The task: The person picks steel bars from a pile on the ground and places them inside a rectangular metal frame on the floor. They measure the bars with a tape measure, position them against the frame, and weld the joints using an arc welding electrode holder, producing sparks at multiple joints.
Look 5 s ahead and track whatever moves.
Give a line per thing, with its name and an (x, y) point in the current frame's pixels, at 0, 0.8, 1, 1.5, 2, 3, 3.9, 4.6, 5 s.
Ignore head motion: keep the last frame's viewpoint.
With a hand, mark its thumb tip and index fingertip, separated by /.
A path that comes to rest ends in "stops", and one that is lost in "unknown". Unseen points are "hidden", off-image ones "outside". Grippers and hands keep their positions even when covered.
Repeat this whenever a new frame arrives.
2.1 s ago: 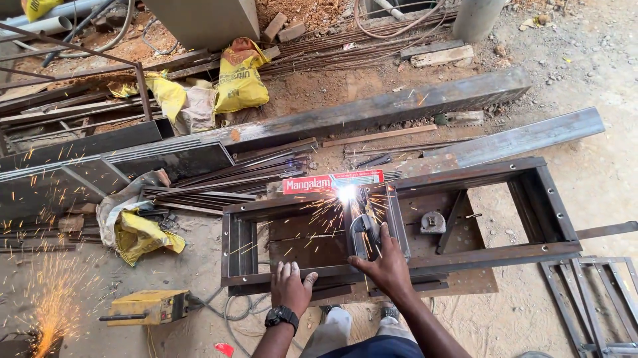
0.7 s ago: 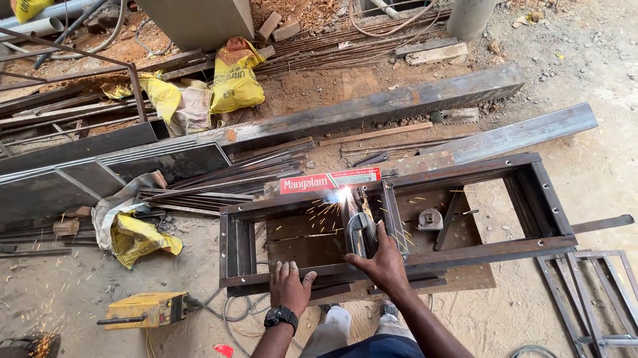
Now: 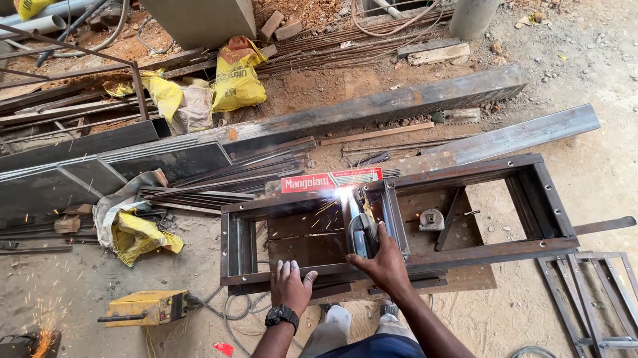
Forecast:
black welding electrode holder: (364, 228) (364, 229) (365, 228) (368, 225) (341, 233) (346, 227) stops
right hand: (347, 261)/(385, 226) (348, 260)/(385, 227) (348, 259)/(385, 227) (351, 255)/(386, 224) (349, 260)/(357, 228) (352, 251)/(362, 224) stops

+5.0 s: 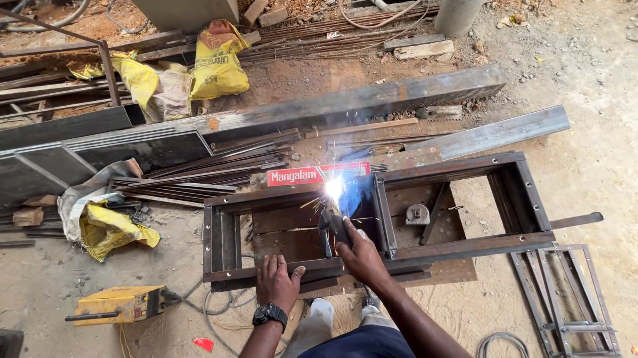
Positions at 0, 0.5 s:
black welding electrode holder: (334, 221) (326, 280)
right hand: (339, 244)/(348, 217) (343, 310)/(343, 270)

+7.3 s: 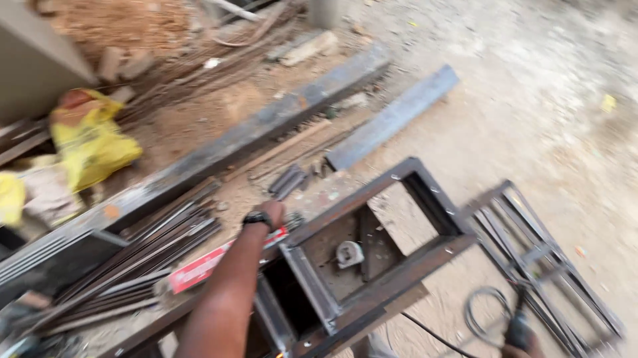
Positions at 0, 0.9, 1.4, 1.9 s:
black welding electrode holder: (518, 323) (494, 317) (483, 311) hidden
left hand: (286, 221)/(280, 217) (312, 192)/(308, 196) (359, 160)/(357, 155) (336, 166)/(341, 159)
right hand: (499, 347)/(509, 326) (484, 333)/(497, 336) (479, 341)/(479, 333) unknown

